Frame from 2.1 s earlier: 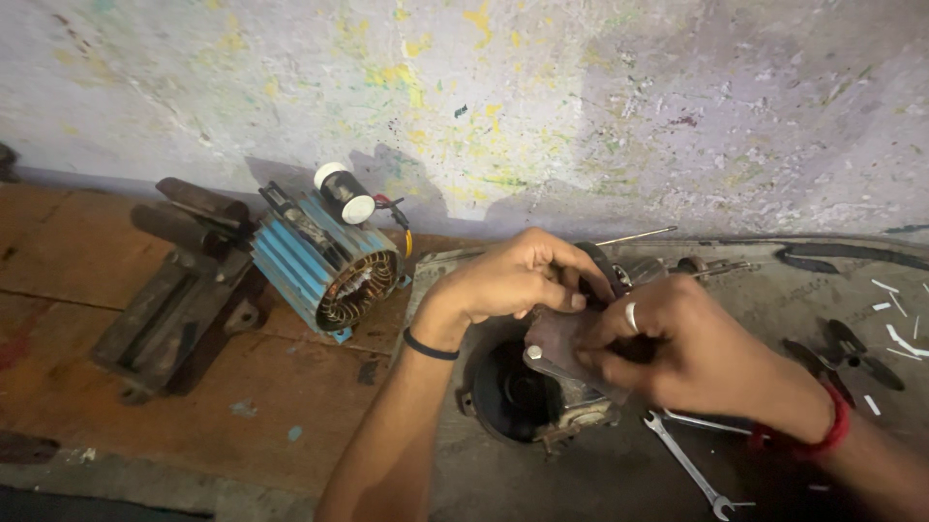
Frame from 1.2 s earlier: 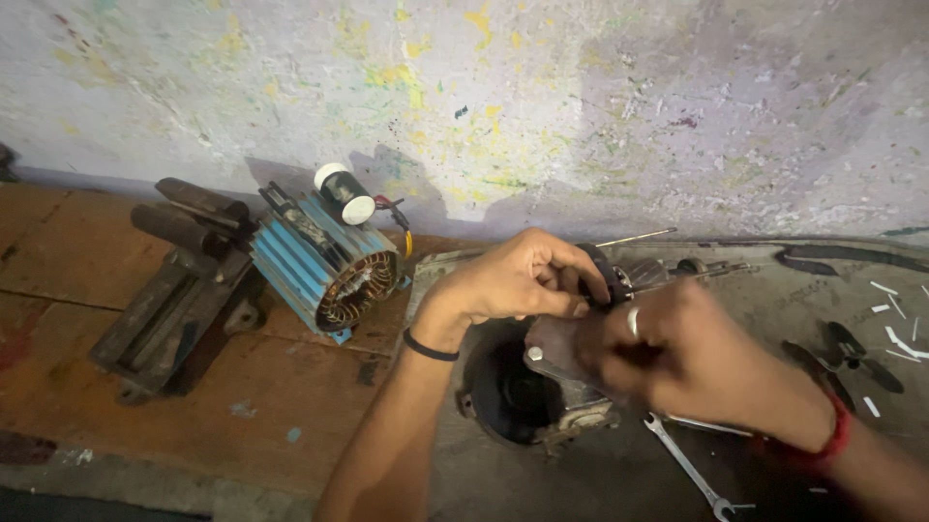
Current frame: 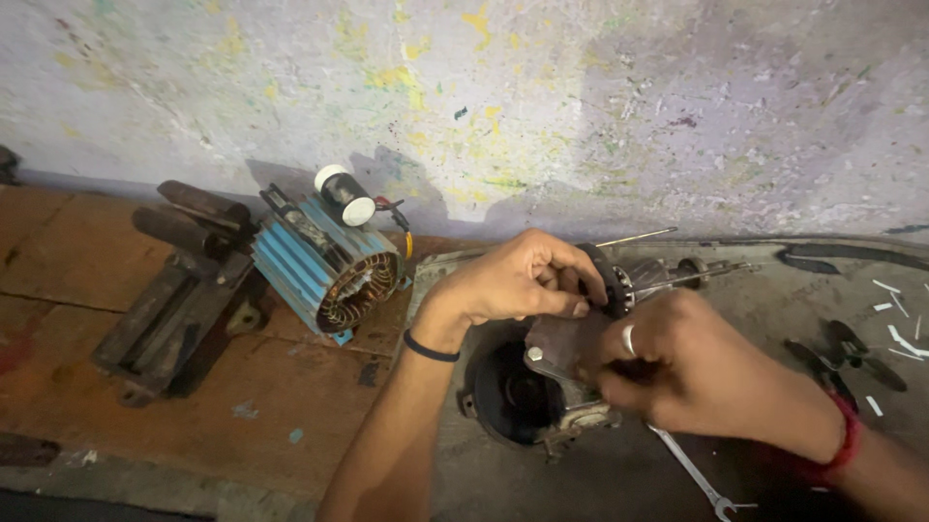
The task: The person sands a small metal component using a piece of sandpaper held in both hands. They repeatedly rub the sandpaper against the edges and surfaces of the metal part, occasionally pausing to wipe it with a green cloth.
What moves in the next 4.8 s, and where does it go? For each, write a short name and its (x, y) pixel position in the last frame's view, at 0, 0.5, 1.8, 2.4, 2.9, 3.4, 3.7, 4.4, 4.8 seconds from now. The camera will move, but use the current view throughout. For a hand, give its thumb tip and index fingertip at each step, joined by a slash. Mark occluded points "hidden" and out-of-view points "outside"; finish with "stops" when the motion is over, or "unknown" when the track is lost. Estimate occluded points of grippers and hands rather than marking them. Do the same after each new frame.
small metal bolt: (586, 360) hidden (585, 339) (586, 342) (588, 344) (585, 337) (585, 339) stops
right hand: (608, 377)/(596, 376) (607, 370)/(589, 363) (603, 346)/(585, 329) (602, 360)/(595, 351) (606, 355)/(588, 333) (606, 350)/(587, 330) (604, 369)/(586, 365) (602, 372)/(589, 368) (602, 355)/(587, 351)

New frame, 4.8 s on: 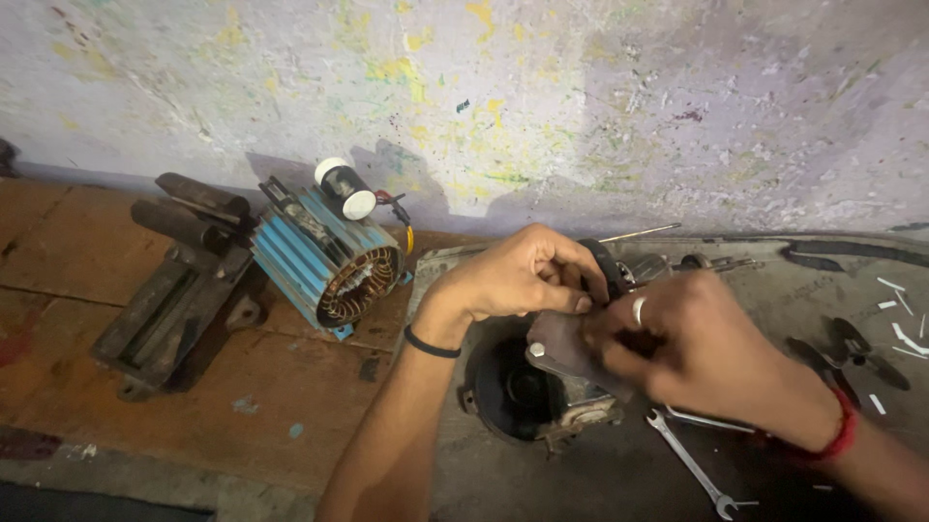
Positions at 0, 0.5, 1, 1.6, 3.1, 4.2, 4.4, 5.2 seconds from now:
right hand: (606, 348)/(591, 344) (605, 367)/(593, 359) (612, 359)/(592, 346) (613, 364)/(586, 346) (610, 368)/(588, 353) (599, 349)/(582, 327) (600, 340)/(583, 314) (606, 340)/(584, 319)

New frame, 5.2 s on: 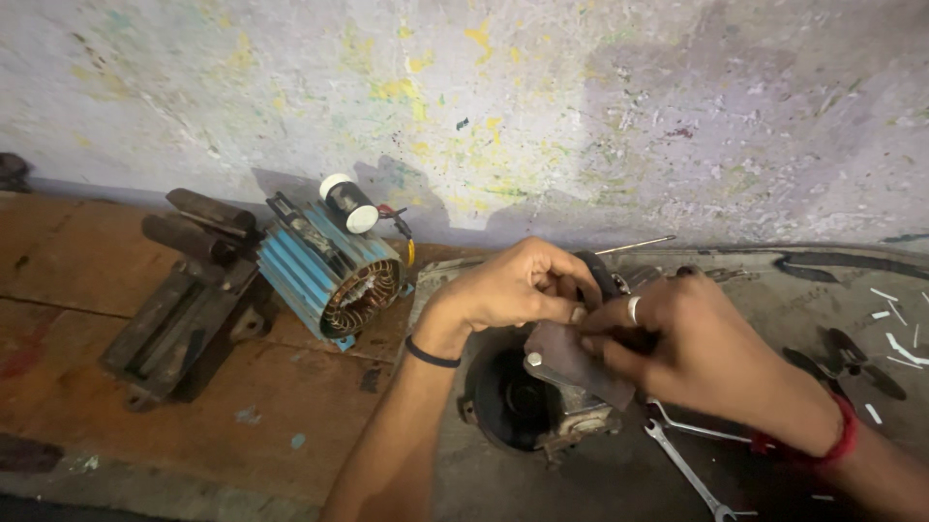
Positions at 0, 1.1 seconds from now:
right hand: (602, 349)/(581, 329) (599, 365)/(578, 355)

